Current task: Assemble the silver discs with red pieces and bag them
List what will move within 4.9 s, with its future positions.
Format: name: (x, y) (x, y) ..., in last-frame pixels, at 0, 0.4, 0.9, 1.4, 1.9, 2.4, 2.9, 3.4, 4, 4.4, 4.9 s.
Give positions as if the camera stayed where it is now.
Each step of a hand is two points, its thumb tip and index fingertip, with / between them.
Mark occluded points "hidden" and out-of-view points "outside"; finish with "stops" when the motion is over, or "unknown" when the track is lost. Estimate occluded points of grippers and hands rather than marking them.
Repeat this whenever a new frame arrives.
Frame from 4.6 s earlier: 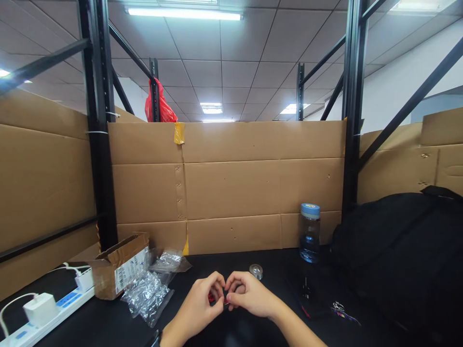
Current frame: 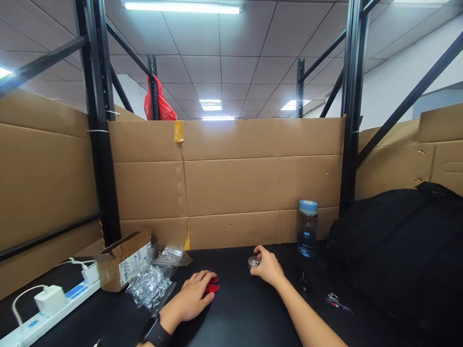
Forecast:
right hand: (256, 272)/(255, 255) (255, 271)/(254, 255) (255, 270)/(254, 256) (255, 269)/(255, 259) (255, 269)/(255, 260) (254, 270)/(255, 261) (254, 269)/(255, 261) (253, 271)/(254, 262) (254, 266)/(249, 264) stops

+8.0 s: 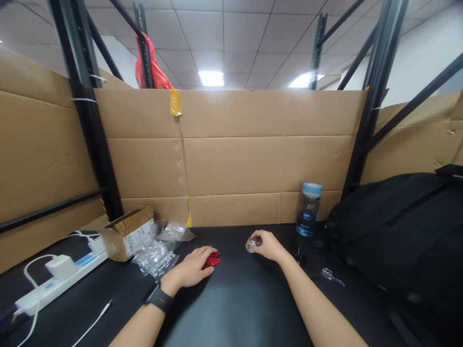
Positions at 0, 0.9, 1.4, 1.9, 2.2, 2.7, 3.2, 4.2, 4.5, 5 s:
left hand: (211, 270)/(218, 254) (212, 269)/(207, 248) stops
right hand: (254, 248)/(251, 241) (253, 260)/(253, 238) (249, 256)/(247, 234) (250, 250)/(246, 242) (251, 247)/(249, 239) (252, 242)/(251, 236) (246, 257)/(243, 249) (249, 269)/(240, 257) (248, 268)/(237, 256) (245, 264)/(236, 252)

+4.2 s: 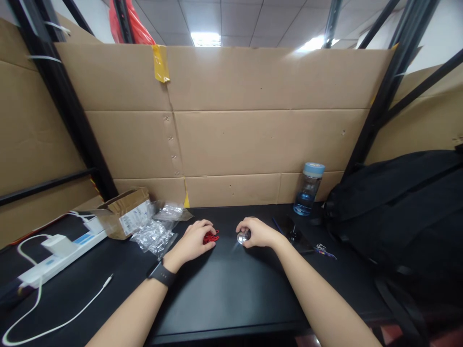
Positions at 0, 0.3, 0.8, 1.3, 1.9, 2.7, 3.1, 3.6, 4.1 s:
silver disc: (244, 234) (243, 234) (240, 230) (235, 226) (226, 227) (222, 227) (224, 229) (232, 235) (234, 231)
left hand: (214, 242)/(215, 235) (215, 240)/(214, 240) (217, 235)/(216, 238) (219, 229)/(217, 234) (221, 229)/(222, 232) (218, 229)/(220, 232) (219, 229)/(221, 231) (226, 242)/(232, 240) (213, 242)/(218, 234)
right hand: (246, 245)/(238, 235) (246, 244)/(235, 233) (243, 240)/(234, 229) (238, 234)/(231, 224) (225, 237)/(225, 219) (220, 238)/(223, 225) (225, 230)/(225, 233) (233, 233)/(233, 235) (239, 226)/(238, 228)

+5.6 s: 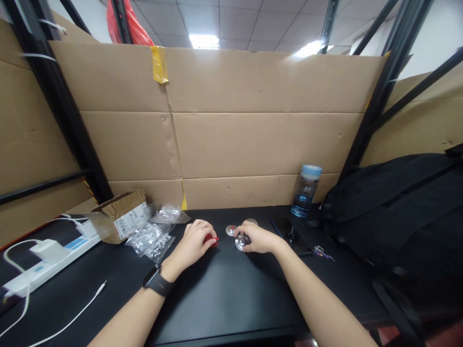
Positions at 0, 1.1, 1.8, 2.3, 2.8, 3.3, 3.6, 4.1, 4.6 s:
silver disc: (241, 243) (230, 233) (220, 233) (219, 231) (221, 235) (223, 242) (231, 244) stops
left hand: (216, 239)/(215, 240) (218, 235)/(217, 239) (217, 234)/(219, 237) (216, 233)/(218, 237) (219, 235)/(219, 240) (215, 239)/(225, 240) (220, 256)/(236, 244) (224, 257)/(236, 249) (219, 247)/(224, 245)
right hand: (246, 252)/(235, 238) (233, 242)/(226, 222) (221, 245)/(221, 223) (219, 244)/(223, 227) (224, 236)/(224, 237) (230, 237)/(230, 239) (232, 234)/(232, 238) (242, 225)/(240, 228) (261, 224)/(248, 223)

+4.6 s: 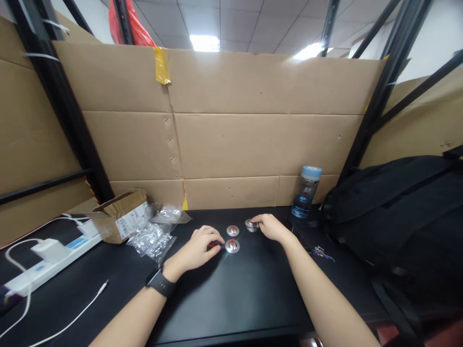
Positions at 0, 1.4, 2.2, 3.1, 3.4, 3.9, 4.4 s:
silver disc: (233, 230) (233, 230) (232, 230) (235, 231) (231, 226) (231, 220) (230, 240)
silver disc: (232, 246) (232, 246) (232, 247) (228, 242) (222, 227) (222, 221) (227, 241)
left hand: (220, 247)/(224, 244) (210, 242)/(214, 242) (230, 256)/(241, 248) (224, 249)/(234, 240) (216, 238)/(225, 223) (216, 235)/(224, 219) (223, 246)/(233, 237)
right hand: (261, 224)/(248, 223) (258, 225)/(252, 226) (241, 235)/(227, 234) (242, 231)/(232, 232) (240, 227)/(228, 224) (237, 225)/(228, 219) (232, 244)/(227, 237)

